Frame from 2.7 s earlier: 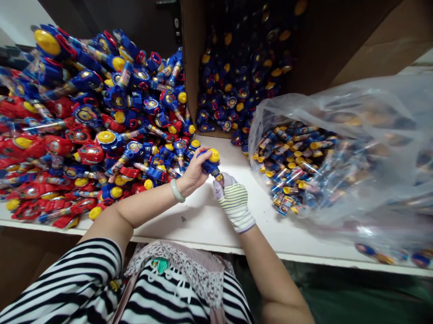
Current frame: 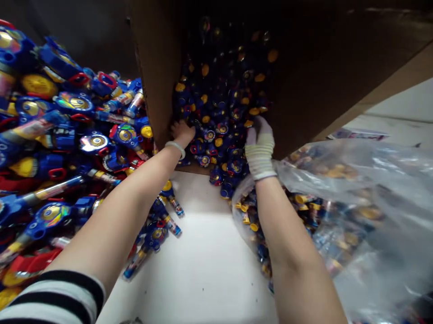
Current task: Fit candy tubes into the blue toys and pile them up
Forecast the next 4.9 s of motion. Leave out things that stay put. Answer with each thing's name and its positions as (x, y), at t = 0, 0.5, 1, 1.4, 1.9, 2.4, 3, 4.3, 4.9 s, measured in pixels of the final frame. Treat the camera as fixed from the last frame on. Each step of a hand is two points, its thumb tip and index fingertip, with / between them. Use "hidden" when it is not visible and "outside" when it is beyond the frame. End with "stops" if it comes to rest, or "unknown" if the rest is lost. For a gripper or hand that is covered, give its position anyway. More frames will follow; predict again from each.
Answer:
bunch of blue toys: (220, 140) (216, 148) (213, 156) (209, 196) (199, 217) stops
blue toy with yellow cap: hidden hidden hidden hidden (186, 281) (161, 307) outside outside outside
candy tube: hidden hidden (248, 277) (248, 277) (248, 274) (239, 315) outside outside outside

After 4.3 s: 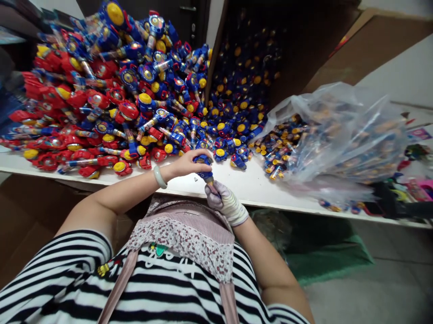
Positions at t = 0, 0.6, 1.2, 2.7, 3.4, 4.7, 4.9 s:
blue toy with yellow cap: (204, 166) (188, 119) (141, 40) hidden hidden hidden hidden
candy tube: (213, 188) (208, 131) (157, 46) hidden hidden hidden hidden
blue toy with yellow cap: hidden hidden (225, 151) (223, 166) (226, 165) (218, 151) (215, 156)
bunch of candy tubes: hidden hidden (284, 149) (288, 152) (278, 156) (273, 149) (273, 149)
left hand: (212, 169)/(211, 162) (193, 113)/(190, 113) (158, 56)/(148, 38) (220, 170)/(222, 162) (227, 169)/(226, 162) (224, 155)/(221, 150) (220, 159)/(220, 153)
right hand: (216, 178)/(206, 192) (220, 163)/(217, 159) (224, 169)/(219, 170) (292, 141)/(295, 136) (284, 147)/(288, 145) (223, 166)/(221, 170) (221, 164)/(214, 173)

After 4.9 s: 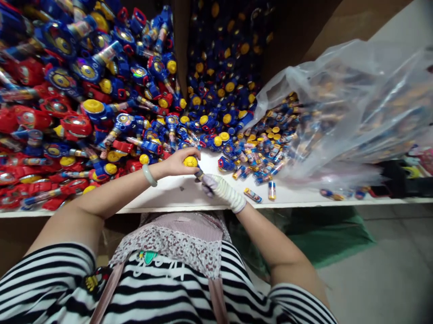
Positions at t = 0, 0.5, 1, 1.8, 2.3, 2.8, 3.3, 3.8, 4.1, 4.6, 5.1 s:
blue toy with yellow cap: hidden hidden hidden (207, 141) (212, 156) (192, 154) (195, 165) (194, 166) (169, 120) hidden hidden
candy tube: (252, 195) (252, 195) (247, 190) (227, 169) (229, 154) (218, 164) (214, 178) (206, 182) (189, 127) hidden hidden
blue toy with yellow cap: hidden hidden hidden hidden hidden hidden (226, 163) (226, 163) (226, 163) (226, 163) (223, 171)
left hand: (198, 168)/(198, 159) (195, 164)/(191, 154) (137, 52)/(130, 28) (206, 148)/(207, 136) (207, 158)/(208, 151) (198, 163)/(192, 149) (192, 174)/(200, 162) (198, 166)/(200, 160) (170, 115)/(168, 106) (170, 97)/(170, 89) (220, 176)/(224, 167)
right hand: (201, 172)/(197, 180) (213, 189)/(212, 179) (246, 190)/(244, 187) (223, 170)/(222, 167) (224, 153)/(223, 148) (210, 166)/(211, 157) (207, 178)/(206, 179) (199, 179)/(199, 184) (218, 171)/(215, 164) (253, 171)/(252, 166) (240, 176)/(236, 170)

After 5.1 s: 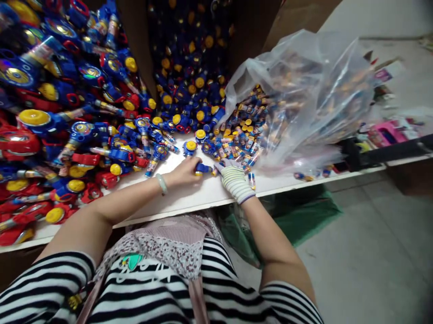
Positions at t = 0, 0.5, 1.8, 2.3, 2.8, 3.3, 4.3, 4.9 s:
blue toy with yellow cap: (202, 168) (178, 160) (171, 164) (173, 166) (152, 144) hidden hidden hidden
candy tube: (219, 168) (210, 168) (188, 183) (189, 185) hidden hidden hidden hidden
blue toy with yellow cap: (190, 148) (190, 148) (190, 148) (190, 148) (190, 148) (190, 148) (170, 156) (172, 154)
candy tube: hidden hidden (206, 173) (206, 173) (206, 173) (209, 170) (187, 166) (181, 174)
left hand: (200, 174)/(203, 164) (177, 161)/(176, 152) (176, 164)/(179, 153) (177, 163)/(178, 154) (150, 135)/(149, 126) unknown
right hand: (220, 170)/(215, 165) (210, 172)/(212, 164) (183, 177)/(180, 188) (185, 172)/(179, 186) unknown

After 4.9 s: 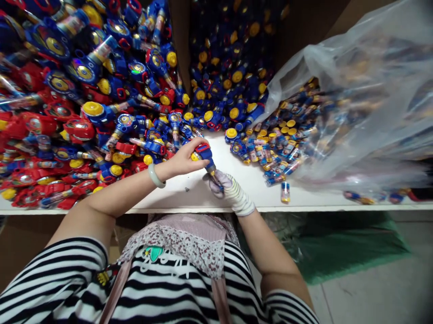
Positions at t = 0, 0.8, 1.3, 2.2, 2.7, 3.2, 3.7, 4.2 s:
blue toy with yellow cap: (204, 155) (189, 150) outside hidden hidden hidden hidden hidden
candy tube: (216, 179) (190, 172) hidden hidden hidden hidden hidden hidden
blue toy with yellow cap: (232, 136) (232, 136) (232, 136) (223, 159) (207, 164) (201, 162) (202, 172) (188, 162)
candy tube: hidden hidden hidden (269, 184) (241, 174) (227, 178) (213, 189) (202, 178)
left hand: (209, 161)/(208, 149) (195, 156)/(195, 143) (54, 4)/outside (222, 166)/(221, 156) (209, 175)/(211, 159) (209, 168)/(206, 158) (210, 179)/(210, 169) (197, 164)/(196, 156)
right hand: (214, 170)/(208, 180) (208, 173)/(204, 174) (249, 178)/(246, 172) (267, 189)/(270, 182) (233, 175)/(241, 170) (219, 179)/(225, 174) (214, 180)/(206, 191) (206, 182)/(203, 175)

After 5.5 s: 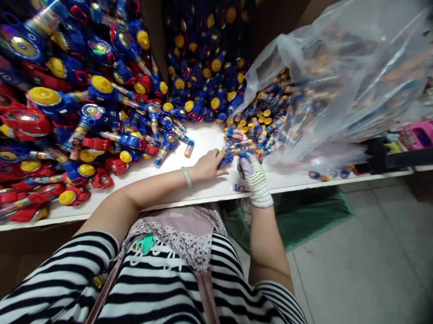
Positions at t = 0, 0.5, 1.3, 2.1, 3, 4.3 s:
blue toy with yellow cap: (225, 159) (199, 156) (187, 149) (138, 82) hidden hidden
candy tube: (244, 162) (225, 164) (203, 168) hidden hidden hidden
blue toy with yellow cap: hidden hidden hidden hidden (194, 131) (171, 140)
candy tube: hidden hidden hidden hidden (217, 146) (188, 162)
left hand: (224, 169)/(225, 154) (198, 159)/(199, 147) (198, 155)/(193, 148) (157, 106)/(157, 98) (188, 133)/(195, 120) (175, 138)/(175, 131)
right hand: (243, 156)/(238, 159) (222, 167)/(223, 159) (196, 173)/(199, 171) (212, 157)/(207, 150) (213, 148)/(212, 141) (189, 164)/(187, 157)

